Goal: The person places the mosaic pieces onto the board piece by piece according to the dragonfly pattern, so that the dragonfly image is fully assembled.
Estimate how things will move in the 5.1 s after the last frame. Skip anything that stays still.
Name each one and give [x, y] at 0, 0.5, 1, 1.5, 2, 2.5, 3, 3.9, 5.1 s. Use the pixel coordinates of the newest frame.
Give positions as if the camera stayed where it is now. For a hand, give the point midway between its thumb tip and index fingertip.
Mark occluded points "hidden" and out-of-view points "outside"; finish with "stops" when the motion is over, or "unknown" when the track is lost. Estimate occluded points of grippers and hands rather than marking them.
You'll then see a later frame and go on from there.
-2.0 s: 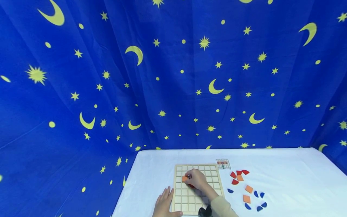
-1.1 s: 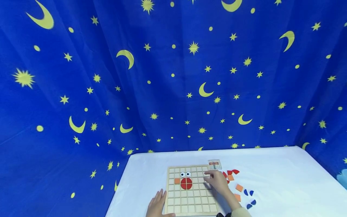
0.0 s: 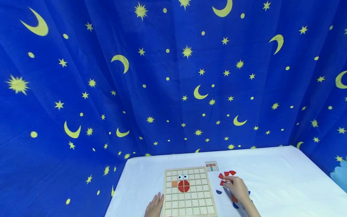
orange square tile: hidden hidden [236, 189] [238, 188] [236, 187] [224, 182] [210, 179] [192, 180] [175, 188]
right hand: [223, 182] [231, 186] [234, 190] [236, 190] [234, 188] [222, 183] [207, 180] [188, 181] [172, 189]

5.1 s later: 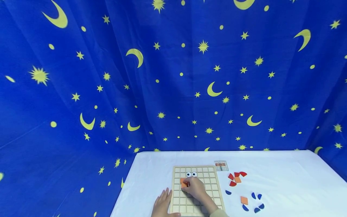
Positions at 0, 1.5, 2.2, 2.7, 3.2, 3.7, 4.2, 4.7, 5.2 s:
right hand: [180, 186] [183, 186] [202, 182] [212, 183] [221, 186] [228, 190] [235, 198] [240, 203] [241, 203]

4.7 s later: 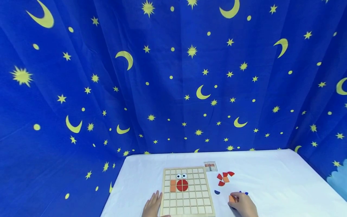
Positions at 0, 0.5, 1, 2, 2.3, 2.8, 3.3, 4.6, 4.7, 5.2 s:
orange square tile: [232, 198] [232, 200] [223, 194] [201, 183] [198, 181] [192, 180] stops
right hand: [229, 201] [229, 201] [221, 195] [198, 184] [194, 182] [189, 181] [188, 183] [191, 181] [193, 181] [200, 180]

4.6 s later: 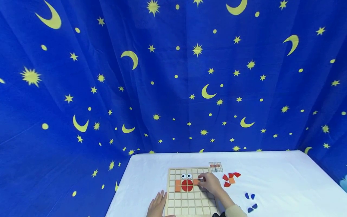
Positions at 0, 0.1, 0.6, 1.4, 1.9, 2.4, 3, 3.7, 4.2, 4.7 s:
orange square tile: [232, 180] [232, 180] [232, 180] hidden hidden [231, 180] [231, 181] [233, 181] [230, 180] [224, 179]
right hand: [196, 181] [198, 181] [205, 180] [219, 179] [224, 180] [229, 181] [230, 182] [231, 183] [229, 182] [222, 181]

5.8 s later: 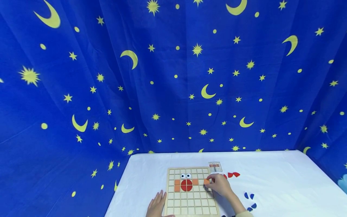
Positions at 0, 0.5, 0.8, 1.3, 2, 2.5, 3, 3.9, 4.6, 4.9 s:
orange square tile: [207, 182] [198, 185] [196, 187] stops
right hand: [204, 183] [196, 186] [193, 189] [193, 190] [193, 189] [203, 184] [215, 185] [224, 186] [223, 187] [219, 185]

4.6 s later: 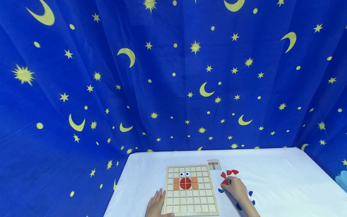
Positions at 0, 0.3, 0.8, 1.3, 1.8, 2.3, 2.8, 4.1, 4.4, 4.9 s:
red quarter-circle tile: [225, 182] [220, 182] [210, 182] [204, 184] [204, 187] [205, 184] [204, 180] [200, 180] stops
right hand: [222, 185] [218, 183] [206, 185] [199, 186] [200, 189] [201, 187] [200, 183] [198, 181] [199, 180] [210, 177]

